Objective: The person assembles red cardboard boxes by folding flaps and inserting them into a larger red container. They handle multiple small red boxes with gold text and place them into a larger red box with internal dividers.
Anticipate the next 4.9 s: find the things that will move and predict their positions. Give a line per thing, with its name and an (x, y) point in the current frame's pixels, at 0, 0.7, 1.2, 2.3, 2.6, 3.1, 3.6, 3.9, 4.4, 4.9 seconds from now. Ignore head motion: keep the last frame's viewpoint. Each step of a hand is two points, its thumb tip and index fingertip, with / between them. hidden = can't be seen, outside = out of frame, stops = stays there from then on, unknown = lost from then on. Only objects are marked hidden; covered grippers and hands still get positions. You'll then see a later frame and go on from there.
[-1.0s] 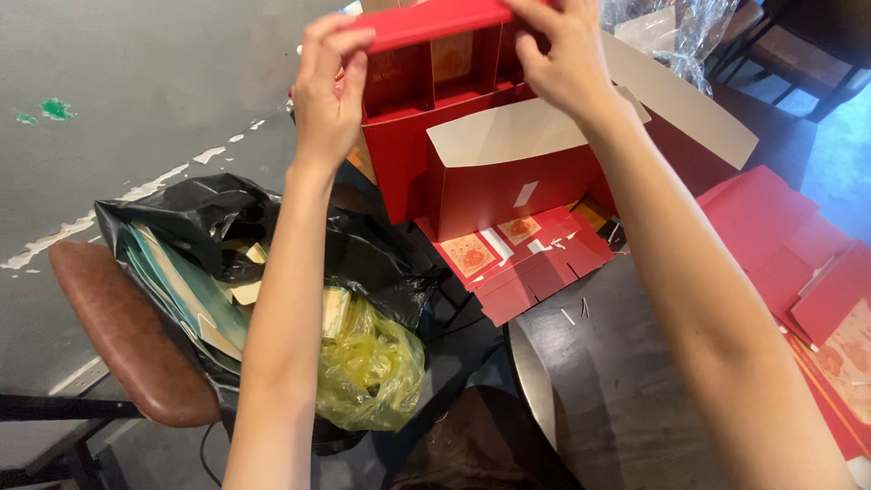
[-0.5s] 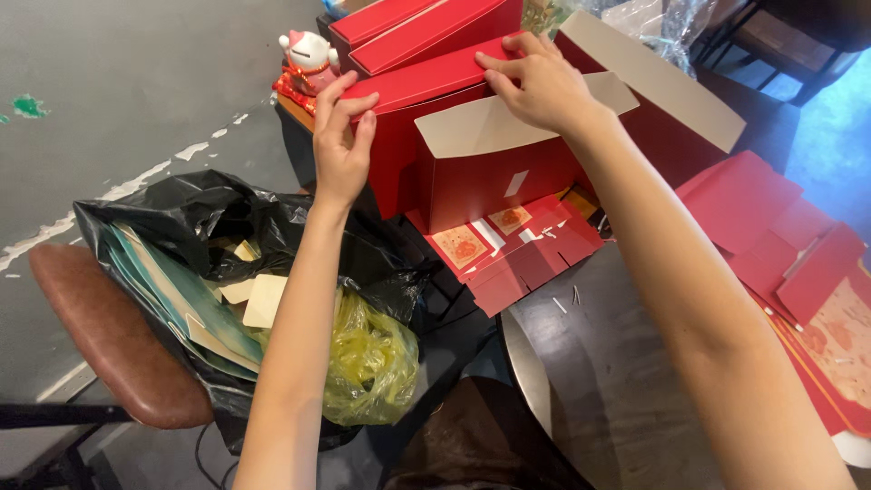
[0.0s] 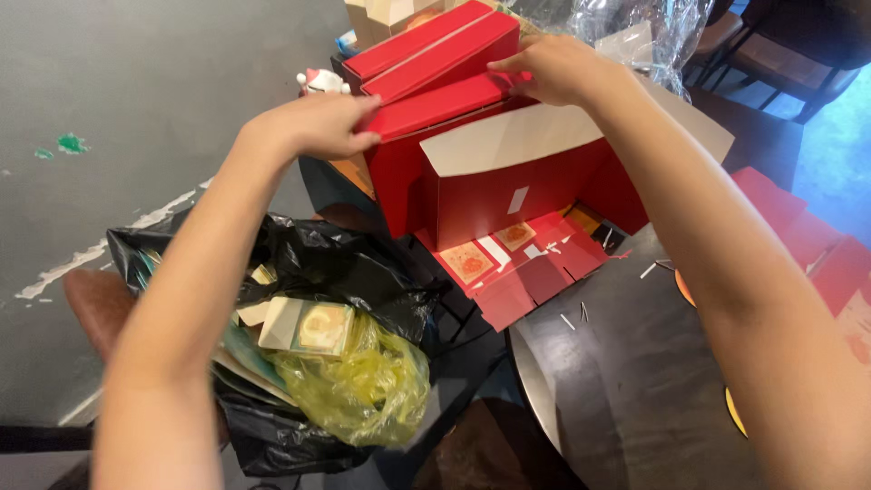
red box tray with dividers: (438, 106) (440, 106) (446, 107) (457, 91) (464, 84) (460, 80) (459, 81) (453, 82) (420, 99) (432, 95)
left hand: (369, 141)/(372, 113) (362, 136)/(390, 90) (357, 141)/(396, 102) (351, 151)/(366, 110) (376, 167)/(343, 102) (390, 189)/(330, 128) (394, 196)/(345, 134) (393, 193)/(352, 134) (370, 140)/(360, 133) (374, 133)/(359, 133)
right hand: (519, 93)/(494, 71) (525, 93)/(469, 76) (421, 142)/(421, 109) (385, 132)/(378, 113) (388, 132)/(351, 110) (398, 126)/(341, 118) (371, 140)/(360, 127) (374, 140)/(373, 135) (502, 81)/(494, 71) (521, 85)/(517, 76)

